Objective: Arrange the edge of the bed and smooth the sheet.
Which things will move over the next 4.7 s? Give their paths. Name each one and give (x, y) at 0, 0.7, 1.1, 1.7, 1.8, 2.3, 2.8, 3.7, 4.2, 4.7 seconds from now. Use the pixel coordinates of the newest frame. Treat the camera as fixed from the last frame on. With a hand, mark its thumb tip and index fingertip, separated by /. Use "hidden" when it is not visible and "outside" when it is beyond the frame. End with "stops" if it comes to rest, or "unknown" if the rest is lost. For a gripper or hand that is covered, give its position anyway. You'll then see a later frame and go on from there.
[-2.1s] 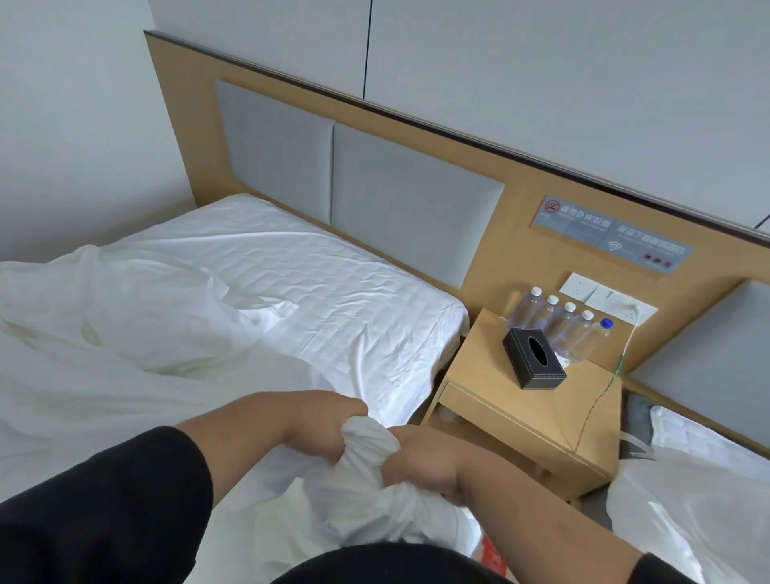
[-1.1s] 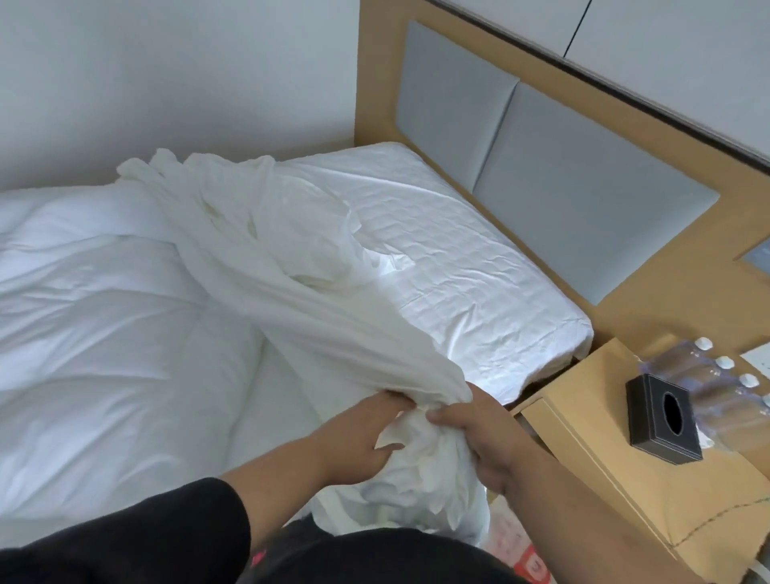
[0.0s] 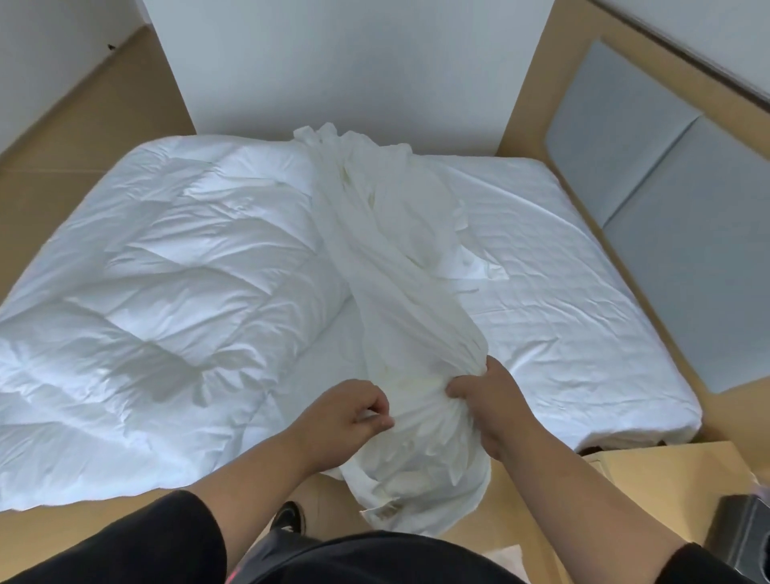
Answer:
white duvet cover sheet: (403, 295) (403, 306) (378, 319) (343, 316) (333, 313) (305, 299) (280, 290) (220, 247) (208, 242) (265, 228)
white quilted duvet: (192, 295) (192, 295) (192, 295) (192, 295) (192, 295) (92, 270) (81, 250) (30, 214) outside (72, 233)
right hand: (448, 391)/(448, 360) (439, 400)/(442, 364) (401, 425)/(395, 389) (329, 491)/(346, 457) (326, 502)/(337, 469) (280, 491)/(298, 479) (241, 447)/(275, 427) (196, 328)/(232, 315) (145, 301)/(168, 277) (192, 273)/(194, 263)

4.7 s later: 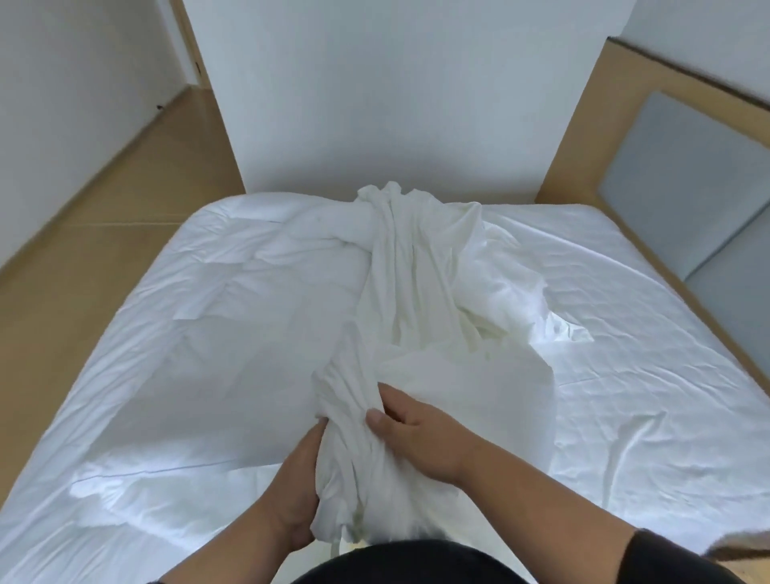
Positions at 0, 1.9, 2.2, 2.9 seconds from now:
white duvet cover sheet: (427, 343) (344, 329) (365, 326) (492, 301)
white quilted duvet: (235, 367) (248, 247) (266, 233) (308, 296)
left hand: (354, 410)/(380, 419) (120, 348)/(133, 331) (140, 357)/(144, 323) (479, 321)/(470, 302)
right hand: (363, 409)/(351, 388) (544, 242)/(567, 239) (690, 261)/(667, 253) (503, 307)/(507, 292)

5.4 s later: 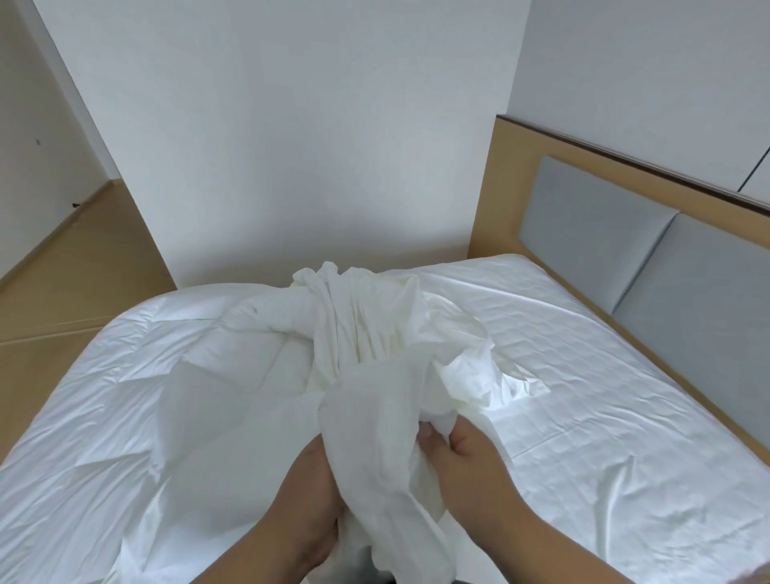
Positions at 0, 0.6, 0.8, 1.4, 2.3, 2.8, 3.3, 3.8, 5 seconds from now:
white duvet cover sheet: (385, 397) (363, 377) (366, 369) (377, 354) (381, 353) (365, 359) (351, 371) (358, 379) (383, 359)
white quilted duvet: (229, 415) (205, 393) (195, 394) (210, 387) (210, 370) (197, 395) (201, 394) (191, 392) (225, 365)
left hand: (368, 418)/(386, 418) (305, 441)/(295, 452) (352, 380)/(351, 370) (384, 401)/(373, 393) (402, 424)/(392, 376) (327, 393)/(324, 417) (341, 441)/(342, 470) (322, 396)/(322, 381) (424, 439)/(400, 410)
right hand: (416, 423)/(399, 425) (426, 296)/(406, 301) (407, 334)/(388, 326) (406, 369)/(420, 403) (376, 401)/(369, 411) (402, 337)/(390, 359) (386, 336)/(394, 365) (393, 364)/(379, 381) unknown

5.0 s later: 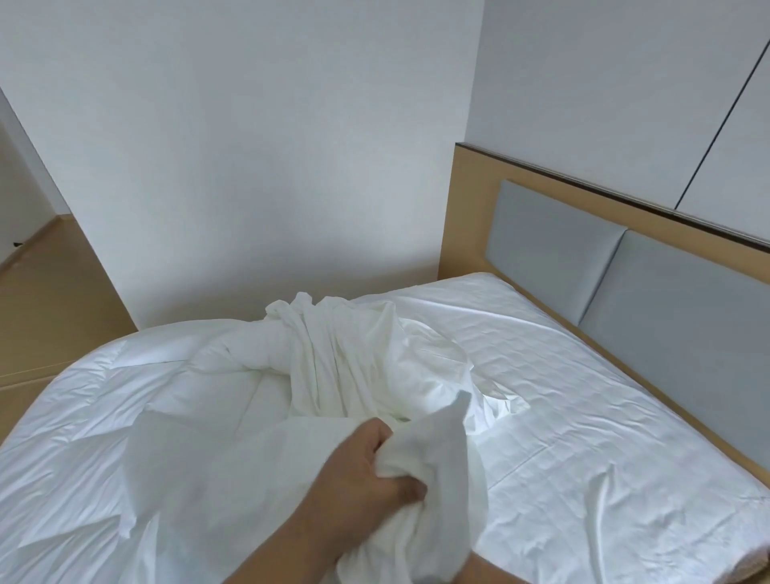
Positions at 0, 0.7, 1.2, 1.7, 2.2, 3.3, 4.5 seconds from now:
white duvet cover sheet: (373, 403) (350, 473) (403, 473) (578, 473) (677, 420) (676, 393) (607, 485)
white quilted duvet: (205, 427) (179, 438) (260, 426) (388, 488) (515, 399) (656, 302) (466, 535)
left hand: (422, 486)/(394, 455) outside unknown

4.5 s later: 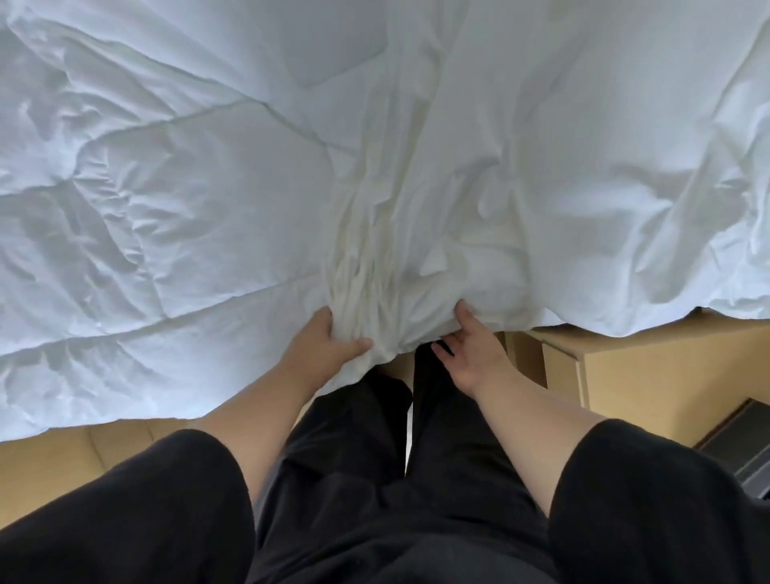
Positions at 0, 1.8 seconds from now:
white duvet cover sheet: (505, 193) outside
left hand: (371, 340)/(348, 325) outside
right hand: (454, 301)/(449, 305) (395, 10)/outside

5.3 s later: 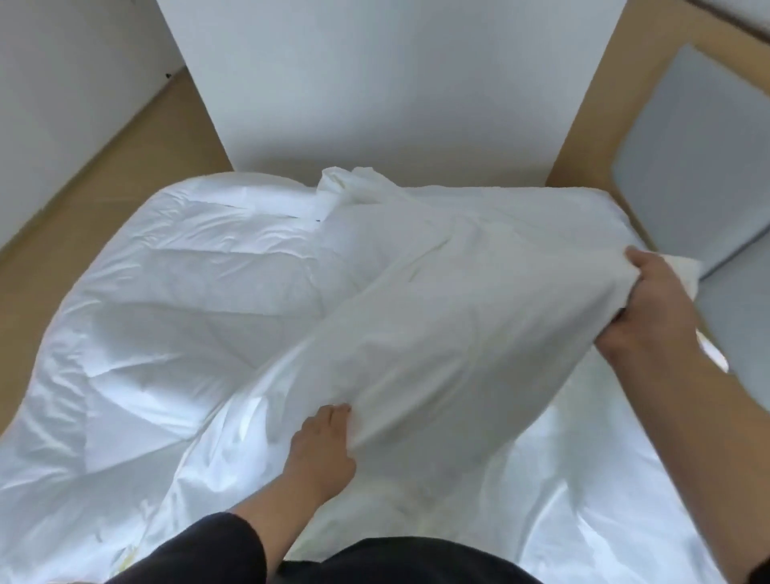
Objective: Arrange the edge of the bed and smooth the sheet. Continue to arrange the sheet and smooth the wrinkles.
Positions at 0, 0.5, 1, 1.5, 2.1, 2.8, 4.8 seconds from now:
white duvet cover sheet: (457, 349) (419, 363) stops
left hand: (350, 452)/(345, 404) (229, 526)/(235, 517) outside outside outside outside (71, 176)/(63, 174)
right hand: (618, 250)/(607, 246) (475, 392)/(487, 379) (267, 463)/(263, 456) outside (118, 534)/(125, 534) outside (47, 226)/(43, 224)

